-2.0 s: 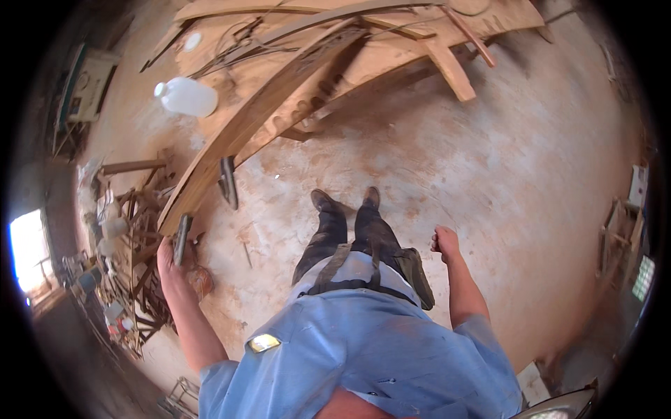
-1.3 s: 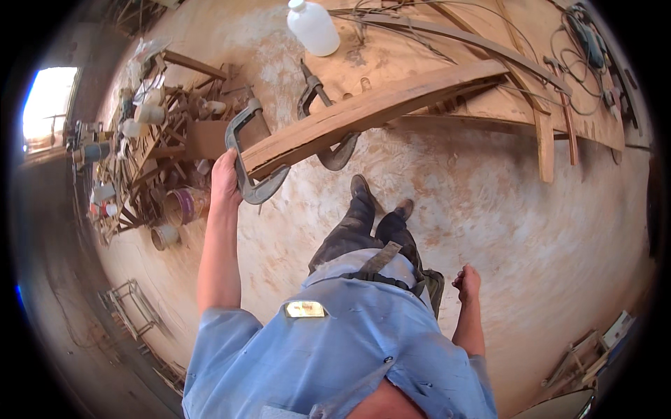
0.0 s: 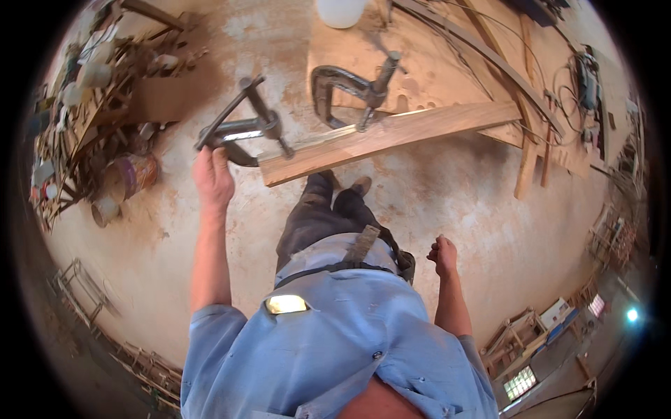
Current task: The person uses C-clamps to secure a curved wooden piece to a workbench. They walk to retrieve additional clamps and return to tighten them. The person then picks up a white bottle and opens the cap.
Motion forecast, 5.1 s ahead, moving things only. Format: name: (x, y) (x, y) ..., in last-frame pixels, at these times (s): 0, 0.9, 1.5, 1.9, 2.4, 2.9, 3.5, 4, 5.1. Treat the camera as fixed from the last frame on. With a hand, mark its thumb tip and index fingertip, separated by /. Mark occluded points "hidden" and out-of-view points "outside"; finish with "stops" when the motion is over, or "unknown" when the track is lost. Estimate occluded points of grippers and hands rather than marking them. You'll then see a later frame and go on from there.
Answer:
curved wooden piece: (390, 134) (421, 125) (407, 130) (399, 133) (391, 125) (385, 115) (378, 113) (379, 116) (383, 106)
large gray C-clamp: (223, 133) (213, 117) (221, 124) (229, 123) (234, 113) (238, 107) stops
smaller dark C-clamp: (328, 82) (307, 78) (318, 79) (322, 78) (318, 80) (319, 78) (314, 75) stops
white plastic bottle: (341, 10) (341, 10) (341, 10) (341, 10) (341, 10) (341, 10) (341, 10) (341, 10) outside
left hand: (221, 146)/(222, 144) (213, 138)/(215, 131) (222, 141)/(228, 146) (231, 139)/(237, 142) (232, 126)/(241, 129) (233, 112)/(243, 113) (244, 100)/(252, 110) (251, 100)/(258, 111) (221, 134)/(226, 132)
right hand: (441, 235)/(434, 240) (426, 240)/(420, 245) (426, 245)/(420, 250) (431, 242)/(425, 245) (427, 244)/(422, 249) (430, 238)/(426, 243) (445, 217)/(443, 224) (467, 145)/(466, 152) outside

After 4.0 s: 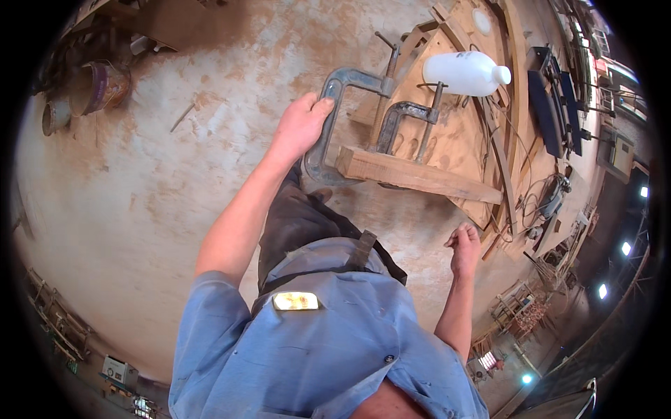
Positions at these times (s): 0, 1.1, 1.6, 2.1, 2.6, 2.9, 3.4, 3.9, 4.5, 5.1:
white plastic bottle: (463, 73) (478, 66) (481, 141) (370, 235) (372, 252) (365, 251) (360, 251) (355, 241) (331, 233) (326, 230)
small white bottle cap: (503, 75) (519, 71) (507, 131) (481, 201) (446, 267) (440, 263) (431, 259) (431, 253) (403, 241) (395, 232)
left hand: (329, 103)/(321, 113) (279, 118)/(277, 115) (290, 170)/(325, 86) (342, 280)/(309, 214) (330, 254)/(349, 236) (326, 256)/(338, 232) (319, 263)/(328, 229) (319, 265)/(314, 219) (282, 255)/(283, 208) (273, 249)/(277, 203)
right hand: (461, 225)/(457, 228) (504, 64)/(514, 65) (623, 173)/(624, 140) (447, 219)/(441, 229) (433, 266)/(439, 251) (428, 275)/(430, 257) (425, 271)/(423, 251) (422, 260)/(423, 237) (403, 246)/(401, 226) (396, 243)/(392, 221)

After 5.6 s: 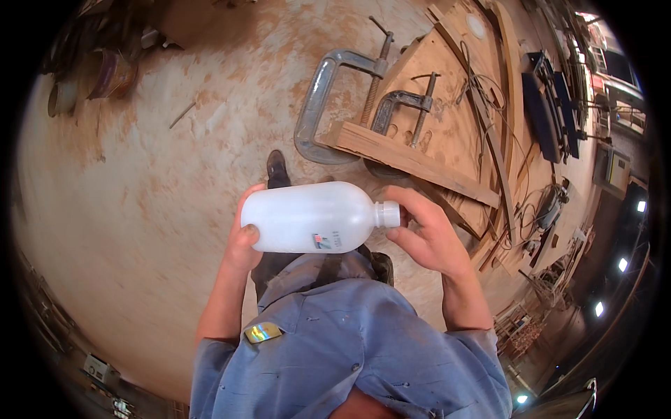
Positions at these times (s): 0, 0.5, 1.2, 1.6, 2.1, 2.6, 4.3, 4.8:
white plastic bottle: (309, 218) (313, 219) (248, 174) (239, 165) (239, 164) (236, 162) (233, 160) (242, 161)
small white bottle cap: (391, 214) (420, 226) (417, 225) (418, 224) (417, 223) hidden (415, 223) (414, 224)
left hand: (253, 228)/(263, 186) (260, 230)/(268, 187) (205, 199)/(210, 168) (194, 187)/(198, 157) (203, 189)/(188, 151) (193, 187)/(186, 151) (198, 190)/(171, 145) (210, 192)/(182, 144)
right hand: (390, 230)/(385, 205) (413, 234)/(414, 217) stops

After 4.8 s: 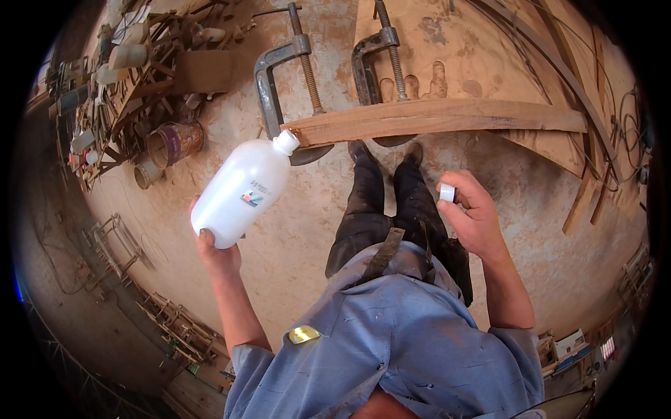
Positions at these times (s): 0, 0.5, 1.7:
white plastic bottle: (241, 192) (252, 196) (291, 210)
small white bottle cap: (447, 193) hidden (467, 188)
left hand: (204, 231)/(200, 197) (212, 237)/(212, 201) (263, 259)/(269, 233)

